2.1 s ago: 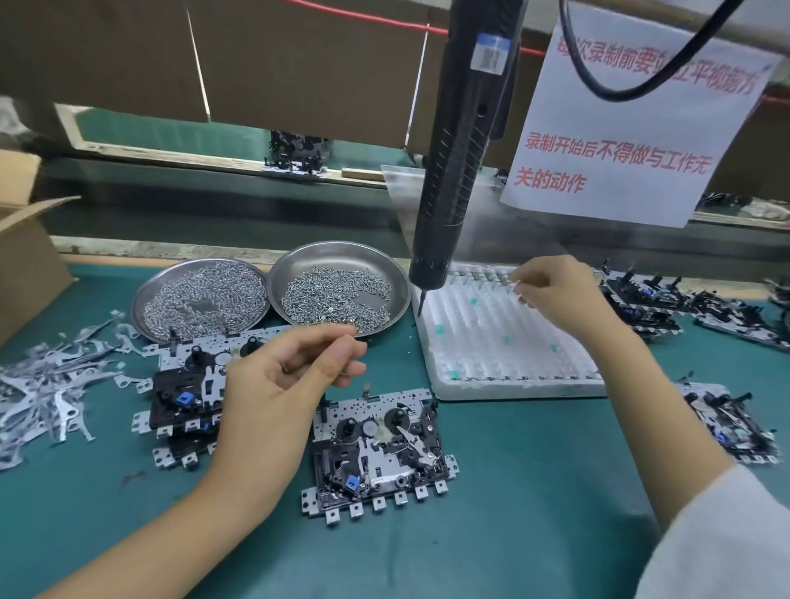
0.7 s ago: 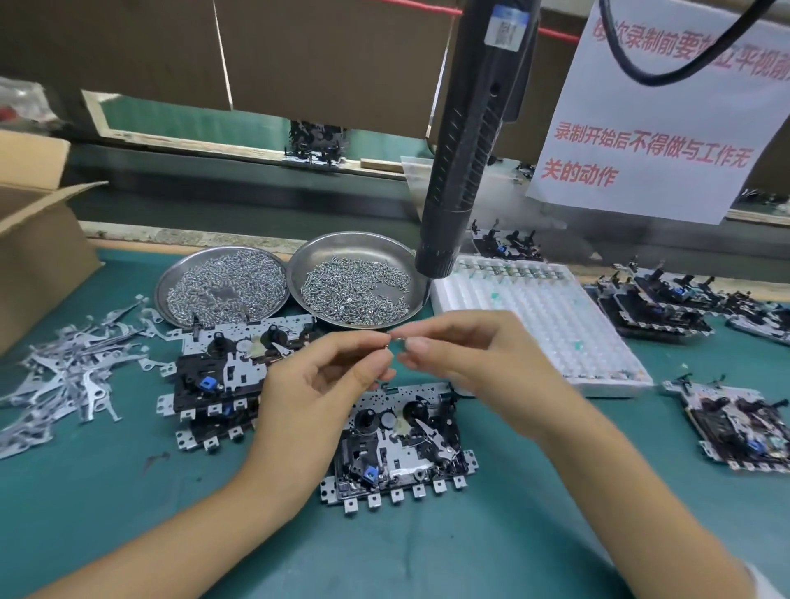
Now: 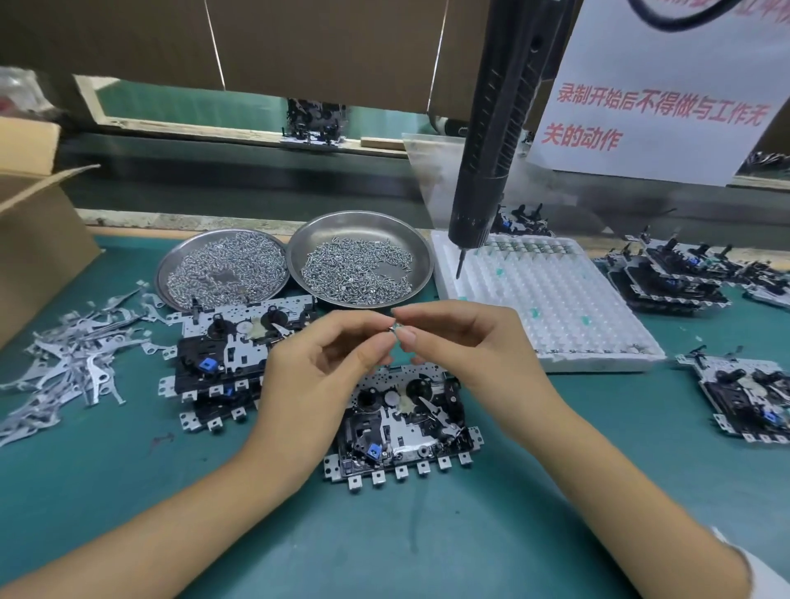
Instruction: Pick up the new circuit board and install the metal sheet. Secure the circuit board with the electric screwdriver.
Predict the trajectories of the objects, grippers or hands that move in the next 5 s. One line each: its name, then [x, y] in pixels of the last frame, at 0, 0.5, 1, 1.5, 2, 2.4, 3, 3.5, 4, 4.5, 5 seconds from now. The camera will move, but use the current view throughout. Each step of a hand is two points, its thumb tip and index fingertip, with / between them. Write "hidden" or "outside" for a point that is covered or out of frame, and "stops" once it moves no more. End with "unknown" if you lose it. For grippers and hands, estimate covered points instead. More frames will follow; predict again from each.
black electric screwdriver: [506, 93] [506, 93] [506, 93] [506, 93] [506, 93] [506, 93] [489, 78] [543, 195] [521, 220] stops
small silver and green magnetic head: [395, 327] [398, 345] [399, 439] [403, 448] [406, 445] [411, 448] [408, 440] hidden hidden hidden hidden
left hand: [395, 340]/[399, 319] [394, 348]/[398, 314] [371, 382]/[378, 378] [399, 452]/[402, 416] [415, 467]/[413, 422] [422, 466]/[421, 440] [420, 458]/[428, 427] [419, 460]/[418, 438] [419, 464]/[415, 446] stops
right hand: [398, 336]/[391, 316] [397, 346]/[390, 335] [404, 447]/[395, 436] [411, 453]/[397, 449] [412, 454]/[399, 443] [482, 275]/[511, 228] [416, 121]/[473, 82] [446, 248]/[477, 247] [424, 280]/[457, 274] [424, 287]/[461, 279] [426, 291]/[458, 283]

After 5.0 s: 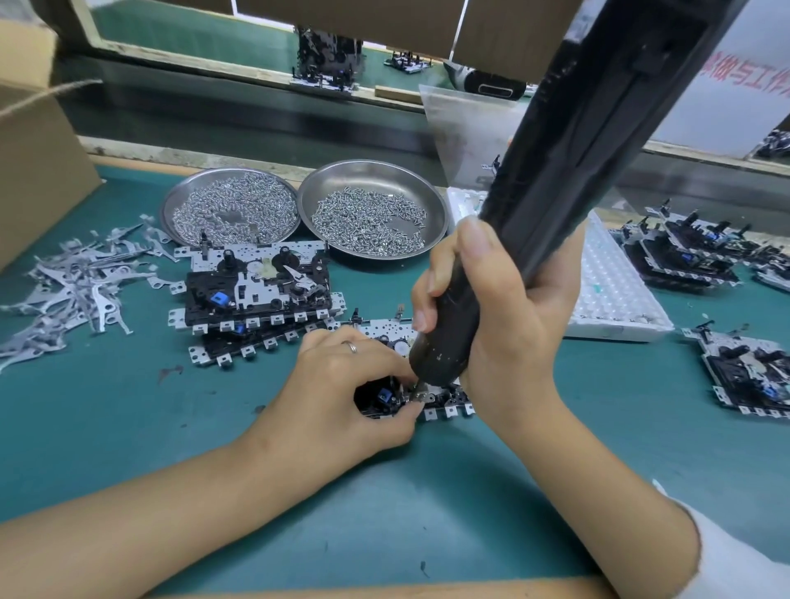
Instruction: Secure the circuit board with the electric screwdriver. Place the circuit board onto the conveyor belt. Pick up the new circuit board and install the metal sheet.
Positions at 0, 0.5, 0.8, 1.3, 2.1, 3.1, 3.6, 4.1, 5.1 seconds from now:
black electric screwdriver: [565, 167] [559, 156] [569, 126] [529, 7] [529, 7] [554, 11] [558, 12] [602, 6] outside
black and silver mechanism board: [407, 372] [407, 372] [407, 372] [401, 368] [765, 356] [764, 324] stops
black and silver mechanism board: [537, 186] [537, 186] [537, 186] [537, 186] [537, 186] [537, 186] [500, 129] [475, 91] [400, 373]
left hand: [430, 411]/[424, 388] [429, 406]/[435, 382] [433, 414]/[435, 374] [334, 286]/[370, 272] [342, 302]/[377, 292] unknown
right hand: [464, 223]/[494, 221] [465, 215]/[501, 218] [512, 205]/[549, 162] [325, 382]/[394, 274] [711, 348]/[736, 296] [468, 255]/[457, 248] [485, 252]/[467, 232] [493, 250]/[498, 218] [392, 414]/[389, 368]

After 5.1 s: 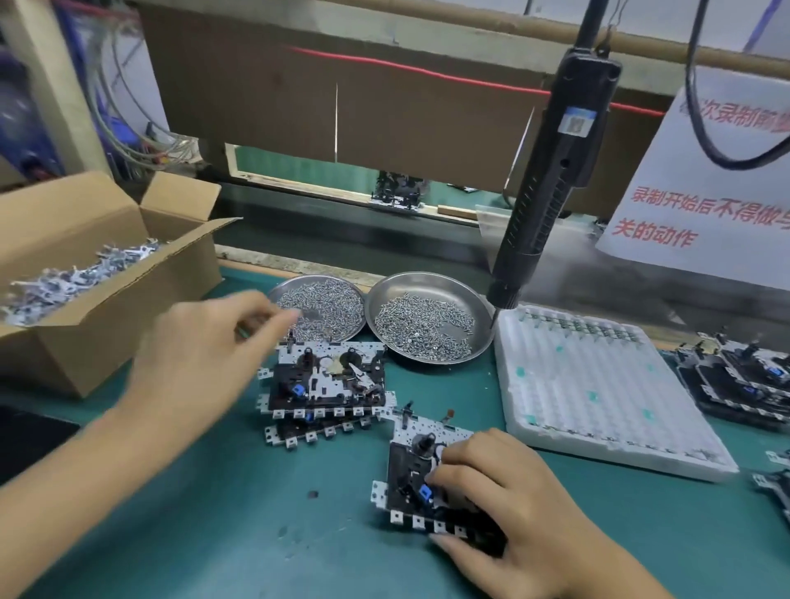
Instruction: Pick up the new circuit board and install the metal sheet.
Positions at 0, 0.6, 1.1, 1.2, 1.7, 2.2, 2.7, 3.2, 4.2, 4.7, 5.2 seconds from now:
thin silver metal lever: hidden hidden hidden hidden [378, 401] [452, 447] [436, 485] stops
left hand: [296, 318]/[279, 329] [255, 328]/[245, 319] [254, 322]/[245, 325] [249, 314]/[241, 318] [410, 371]/[416, 370] [454, 445]/[455, 448] [439, 492]/[433, 495] [440, 494]/[422, 505] [434, 500]/[417, 511] [393, 348]/[401, 342] [319, 333]/[327, 330]
right hand: [427, 521]/[428, 473] [414, 517]/[408, 469] [412, 520]/[400, 463] [414, 516]/[401, 463] [469, 424]/[448, 390] [468, 439]/[456, 420] [451, 474]/[435, 452] [443, 493]/[434, 478] [485, 441]/[472, 452] [494, 439]/[479, 447] [483, 442]/[473, 456]

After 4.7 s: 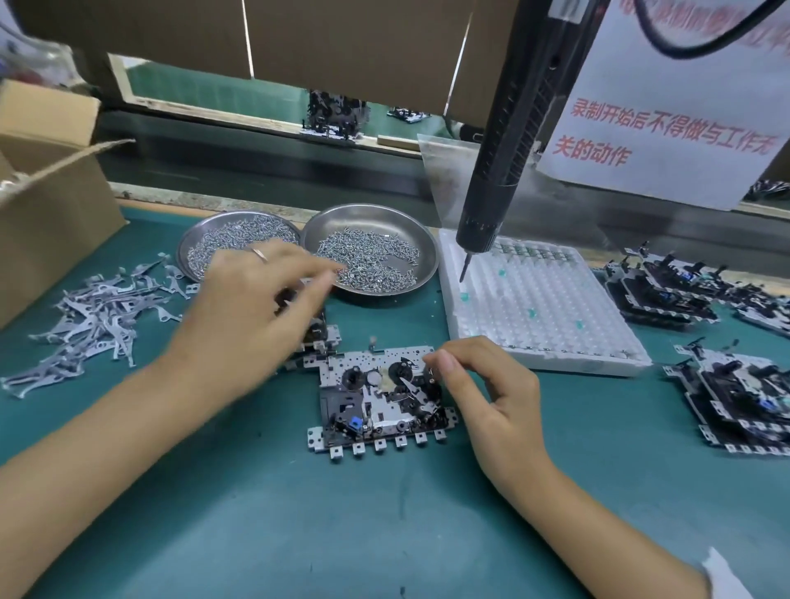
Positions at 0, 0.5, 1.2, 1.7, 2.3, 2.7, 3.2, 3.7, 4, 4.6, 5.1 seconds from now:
left hand: [327, 269]/[338, 265] [250, 268]/[258, 265] [235, 195]/[246, 190] [324, 222]/[332, 206] [370, 272]/[374, 252] [373, 268]/[380, 260] [381, 280]/[384, 260] [395, 297]/[395, 282] [404, 306]/[407, 284] [412, 309]/[411, 284] [411, 310]/[411, 285]
right hand: [439, 354]/[425, 364] [428, 358]/[419, 372] [430, 354]/[422, 366] [376, 271]/[379, 258] [388, 257]/[381, 245] [401, 257]/[383, 248] [379, 255]/[375, 239] [414, 293]/[418, 275] [414, 299]/[412, 280] [415, 296]/[413, 279] [410, 301]/[411, 284]

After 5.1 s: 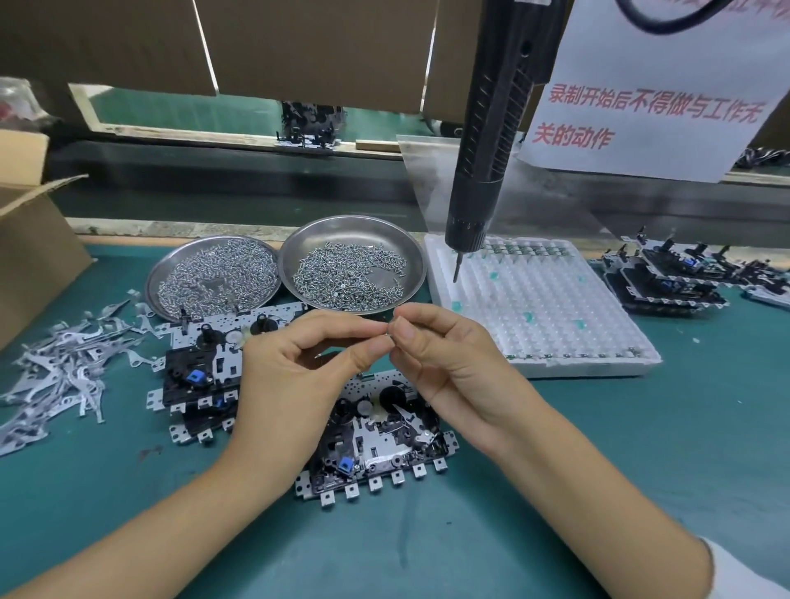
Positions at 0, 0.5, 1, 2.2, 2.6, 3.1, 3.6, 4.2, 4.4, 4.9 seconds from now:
small silver and green magnetic head: hidden hidden [549, 249] [457, 316] [393, 332] [389, 337] [390, 345] [383, 428] [380, 455] [378, 452]
left hand: [393, 345]/[391, 316] [385, 338]/[390, 312] [364, 323]/[378, 305] [385, 341]/[390, 315] [373, 343]/[367, 309] [384, 349]/[392, 327] [393, 352]/[389, 312] [342, 374]/[356, 363] [354, 379]/[362, 381] [365, 457]/[379, 420]
right hand: [393, 331]/[392, 314] [444, 294]/[432, 299] [557, 251]/[535, 244] [470, 325]/[463, 314] [394, 347]/[387, 314] [393, 346]/[384, 315] [392, 353]/[382, 335] [388, 439]/[378, 425] [382, 456]/[375, 449] [378, 461]/[370, 459]

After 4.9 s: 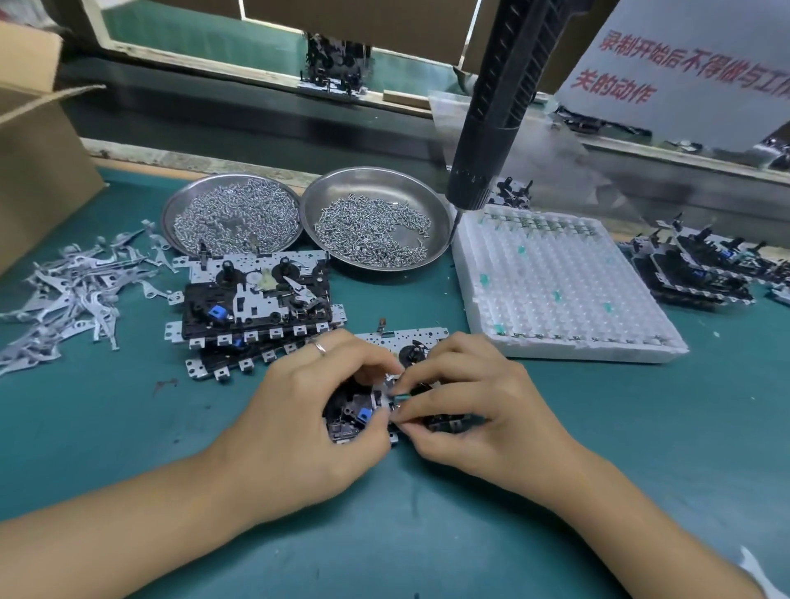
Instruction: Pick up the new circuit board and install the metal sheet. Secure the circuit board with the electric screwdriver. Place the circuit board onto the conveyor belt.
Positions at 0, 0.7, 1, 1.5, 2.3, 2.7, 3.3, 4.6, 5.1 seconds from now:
black electric screwdriver: [511, 64] [511, 64] [511, 64] [548, 3] [559, 145] [551, 165] [545, 174] [571, 83] [571, 83]
black and silver mechanism board: [394, 388] [394, 388] [394, 388] [394, 388] [394, 388] [394, 388] [394, 388] [394, 388] [463, 461]
left hand: [390, 409]/[404, 376] [402, 430]/[411, 379] [398, 430]/[413, 379] [405, 442]/[417, 411] [399, 433]/[407, 409] [398, 432]/[398, 413] [396, 432]/[399, 413] [358, 341]/[377, 333] [337, 331]/[360, 315]
right hand: [397, 417]/[389, 413] [406, 417]/[393, 407] [410, 410]/[395, 401] [481, 80]/outside [453, 219]/[479, 229] [440, 235]/[470, 237] [434, 241]/[471, 239] [384, 377]/[388, 328] [420, 518]/[421, 502]

